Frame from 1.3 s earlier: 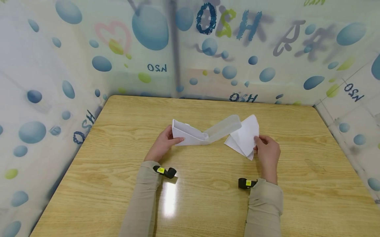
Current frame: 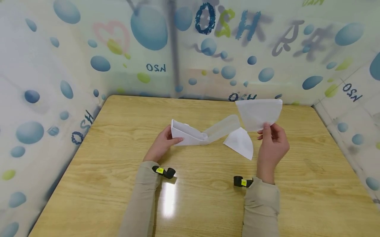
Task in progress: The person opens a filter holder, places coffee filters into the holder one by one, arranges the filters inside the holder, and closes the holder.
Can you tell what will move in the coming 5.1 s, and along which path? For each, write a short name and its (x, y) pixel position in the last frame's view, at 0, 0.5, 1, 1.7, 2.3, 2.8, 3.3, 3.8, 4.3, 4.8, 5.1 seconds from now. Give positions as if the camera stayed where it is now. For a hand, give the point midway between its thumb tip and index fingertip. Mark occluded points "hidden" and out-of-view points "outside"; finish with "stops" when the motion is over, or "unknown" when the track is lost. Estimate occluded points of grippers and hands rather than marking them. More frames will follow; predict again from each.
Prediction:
white paper coffee filter: (258, 113) (244, 112) (218, 116) (199, 125) (195, 127) (194, 128) (191, 131) (189, 132) stops
right hand: (264, 122) (249, 121) (225, 123) (209, 127) (206, 129) (204, 129) (200, 132) (196, 132) (195, 134) stops

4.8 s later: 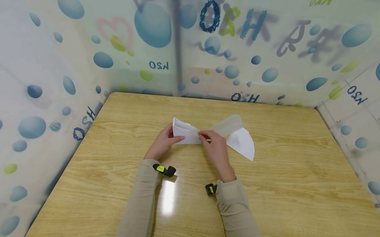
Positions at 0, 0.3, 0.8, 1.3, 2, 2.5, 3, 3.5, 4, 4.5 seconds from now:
right hand: (195, 134) (195, 134) (193, 134) (193, 134) (196, 133) (206, 127) (227, 123) (234, 123) (241, 124) (248, 130)

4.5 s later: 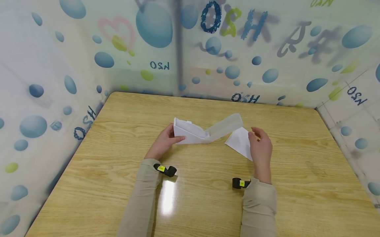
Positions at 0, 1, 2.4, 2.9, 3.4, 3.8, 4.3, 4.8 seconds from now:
white paper coffee filter: (240, 142) (239, 141) (242, 131) (249, 121) (254, 116) (248, 113) (242, 112) (233, 113)
right hand: (248, 130) (244, 143) (248, 136) (253, 130) (258, 125) (255, 122) (248, 121) (239, 121)

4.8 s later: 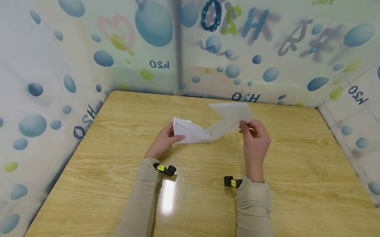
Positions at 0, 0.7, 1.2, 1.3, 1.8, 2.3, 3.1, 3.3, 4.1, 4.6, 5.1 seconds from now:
white paper coffee filter: (233, 113) (211, 121) (202, 124) (200, 124) (196, 126) (193, 128) (191, 129) stops
right hand: (239, 121) (219, 125) (211, 128) (209, 128) (205, 130) (202, 131) (198, 133) (198, 133) (197, 133) stops

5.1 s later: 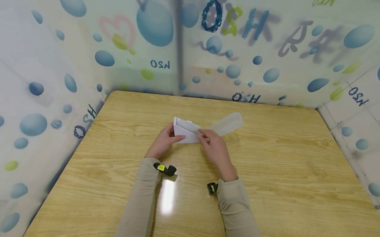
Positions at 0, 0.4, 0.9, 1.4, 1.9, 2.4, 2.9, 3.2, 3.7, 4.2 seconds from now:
right hand: (195, 134) (193, 134) (193, 138) (204, 131) (224, 124) (243, 120) (239, 121) (237, 121) (234, 120) (229, 120)

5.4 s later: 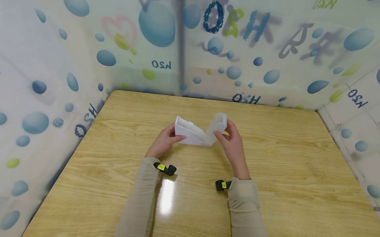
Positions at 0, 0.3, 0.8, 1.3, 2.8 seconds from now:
right hand: (216, 125) (211, 127) (206, 129) (205, 132) (201, 135)

